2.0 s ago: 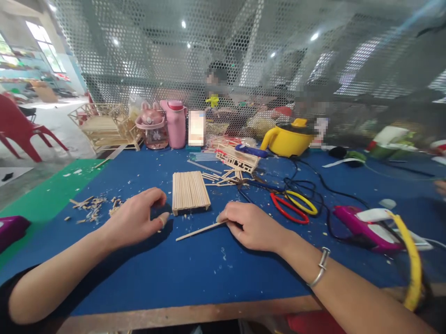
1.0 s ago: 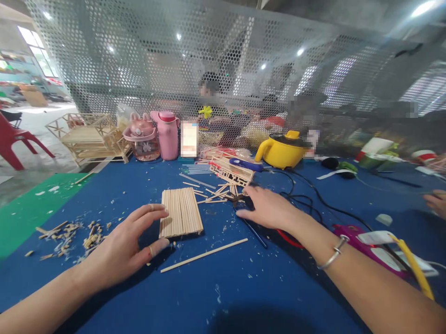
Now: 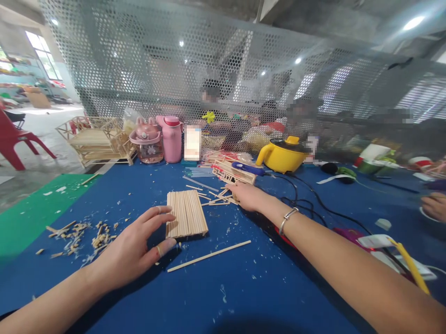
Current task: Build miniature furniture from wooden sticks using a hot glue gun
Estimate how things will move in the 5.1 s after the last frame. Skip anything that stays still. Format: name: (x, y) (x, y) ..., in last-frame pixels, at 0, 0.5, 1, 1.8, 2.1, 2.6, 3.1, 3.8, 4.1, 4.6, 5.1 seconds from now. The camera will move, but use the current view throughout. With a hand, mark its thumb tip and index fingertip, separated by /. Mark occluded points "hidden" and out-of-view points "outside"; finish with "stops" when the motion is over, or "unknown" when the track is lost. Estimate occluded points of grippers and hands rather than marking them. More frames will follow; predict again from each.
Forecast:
thin wooden stick: (209, 256) (209, 256) (200, 257) (205, 248) (226, 304) (203, 241) (195, 239) (192, 237) (192, 238) (196, 238) (200, 236)
blue-handled cutting pliers: (278, 238) (268, 237) (256, 235) stops
pile of short wooden sticks: (220, 197) (213, 201) (209, 194) stops
left hand: (173, 239)/(177, 219) (173, 241)/(177, 222) (168, 228)/(167, 213) (172, 248)/(178, 216) (172, 245)/(186, 223) (166, 238)/(165, 209) (169, 243)/(170, 226) (166, 241)/(171, 221) (166, 241)/(171, 227) (161, 239)/(172, 226) (165, 214)/(184, 212)
right hand: (232, 197)/(225, 189) (229, 213)/(221, 200) (228, 234)/(227, 228) (226, 240)/(229, 248) (242, 270)/(245, 276) (227, 238)/(222, 242) (219, 238)/(216, 240) (214, 235)/(213, 238) (214, 235)/(214, 240) (219, 236)/(218, 240) (220, 233)/(215, 235)

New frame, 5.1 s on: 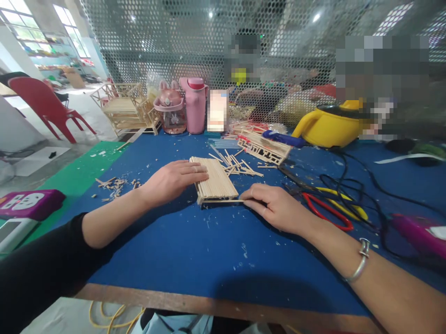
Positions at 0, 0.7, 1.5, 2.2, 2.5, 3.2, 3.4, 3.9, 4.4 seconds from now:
wooden stick platform with legs: (215, 181) (204, 168) (215, 214) (212, 215) (211, 215) (214, 219) (215, 221) stops
thin wooden stick: (225, 201) (247, 193) (240, 181) (255, 196) (266, 184) (232, 182) (227, 187) (223, 187) (217, 187)
left hand: (191, 177)/(209, 178) (182, 166)/(195, 163) (193, 200)/(198, 204) (195, 189)/(201, 186) (196, 185)/(200, 185) (199, 187)/(201, 186) stops
right hand: (246, 201)/(240, 203) (261, 192)/(262, 204) (254, 186)/(248, 187) (274, 198)/(267, 199) (284, 189)/(282, 189) (262, 187)/(252, 186) (257, 189)/(245, 188) (249, 189)/(238, 187) (235, 186)/(229, 189)

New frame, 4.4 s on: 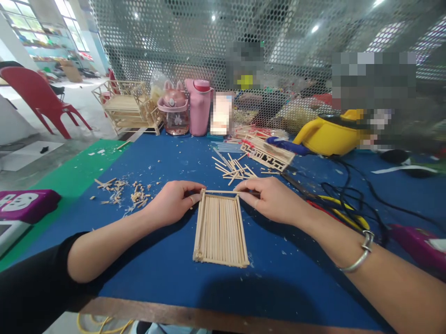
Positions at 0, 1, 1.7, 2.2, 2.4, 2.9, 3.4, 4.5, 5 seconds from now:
thin wooden stick: (223, 192) (262, 181) (288, 133) (338, 147) (271, 119) (281, 140) (289, 153) (286, 156) (219, 163)
blue-handled cutting pliers: hidden hidden (335, 169) (297, 174) (298, 170) (266, 191) (266, 190) (268, 187) (289, 208)
left hand: (204, 194)/(210, 192) (242, 180)/(238, 192) (279, 152)/(269, 172) (307, 159)/(295, 183) (260, 141)/(255, 160) (258, 156)/(253, 174) (263, 167)/(257, 185) (267, 167)/(260, 186) (222, 163)/(228, 166)
right hand: (242, 193)/(234, 195) (293, 202)/(288, 177) (379, 161)/(358, 180) (298, 190)/(277, 162) (299, 189)/(277, 161) (277, 200)/(256, 170) (276, 200)/(254, 176) (273, 204)/(261, 193) (294, 208)/(298, 202)

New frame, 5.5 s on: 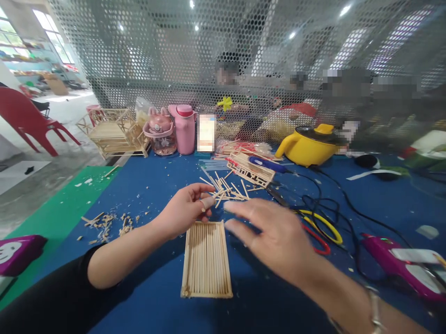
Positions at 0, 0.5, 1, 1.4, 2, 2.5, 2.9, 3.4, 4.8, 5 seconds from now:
wooden stick platform with legs: (206, 260) (206, 260) (206, 260) (205, 255) (207, 257) (206, 257) (206, 257) (207, 254) (217, 225) (219, 224)
thin wooden stick: (214, 199) (226, 198) (205, 221) (204, 222) (204, 222) (211, 221) (211, 221) (210, 219) (224, 222) (216, 222)
blue-handled cutting pliers: (277, 227) (282, 229) (287, 231) stops
left hand: (216, 200)/(216, 193) (213, 199)/(212, 191) (188, 194)/(191, 190) (192, 225)/(197, 206) (202, 224)/(206, 212) (202, 222)/(205, 226) (202, 222)/(205, 222) (199, 220)/(202, 223) (215, 219)/(214, 223) (221, 220)/(210, 219)
right hand: (236, 213)/(232, 202) (238, 201)/(234, 190) (220, 220)/(219, 225) (222, 224)/(217, 229) (218, 223)/(215, 227) (216, 228)/(215, 206) (216, 228)/(214, 206) (218, 208)/(216, 205) (228, 230)/(232, 194) (232, 191)/(227, 181)

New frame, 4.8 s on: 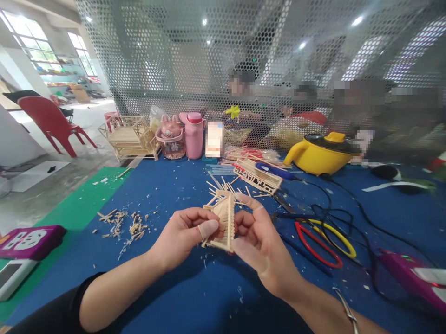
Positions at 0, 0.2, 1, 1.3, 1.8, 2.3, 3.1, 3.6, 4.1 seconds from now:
wooden stick platform with legs: (222, 223) (224, 223) (225, 226) (226, 224) (227, 224) (218, 223) (209, 238) (213, 246) (213, 246)
thin wooden stick: (229, 223) (221, 221) (221, 225) (220, 223) (221, 223) (211, 217) (180, 250) (218, 292) (213, 219)
left hand: (220, 218)/(219, 223) (226, 219)/(215, 219) (229, 219)/(227, 220) (228, 216)/(225, 218) (227, 215)/(225, 216) (221, 213)/(220, 220) (180, 260)/(184, 254) (210, 296)/(220, 293) (199, 220)/(202, 220)
right hand: (232, 229)/(237, 197) (238, 194)/(233, 185) (226, 191)/(214, 198) (226, 191)/(213, 201) (224, 190)/(215, 201) (235, 196)/(224, 204) (227, 273)/(223, 240) (225, 300)/(218, 291) (256, 224)/(255, 227)

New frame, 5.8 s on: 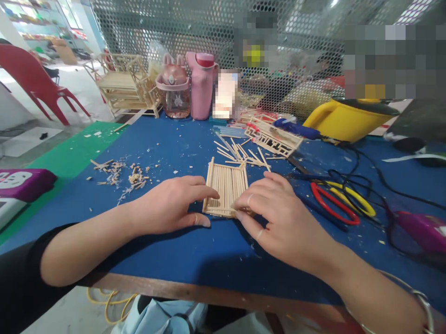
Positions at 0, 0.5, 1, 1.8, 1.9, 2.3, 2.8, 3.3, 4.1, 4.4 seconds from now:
wooden stick platform with legs: (226, 188) (227, 188) (227, 187) (224, 186) (224, 186) (224, 186) (229, 184) (227, 178) stops
thin wooden stick: (223, 210) (222, 206) (222, 206) (229, 205) (229, 204) (223, 202) (226, 185) (222, 175) (221, 186) (221, 187)
left hand: (213, 221)/(217, 199) (212, 211)/(214, 208) (212, 209)/(213, 206) (212, 208)/(214, 208) (213, 207)/(214, 207) (211, 212)/(214, 203) (213, 195)/(215, 180) (215, 176)/(211, 174) (219, 181)/(214, 181) (218, 180)/(215, 181)
right hand: (241, 208)/(238, 215) (242, 207)/(240, 215) (240, 208)/(239, 216) (244, 206)/(244, 209) (245, 205)/(244, 208) (240, 202)/(240, 206) (246, 190)/(247, 195) (240, 183)/(239, 189) (238, 190)/(242, 201) (237, 192)/(241, 200)

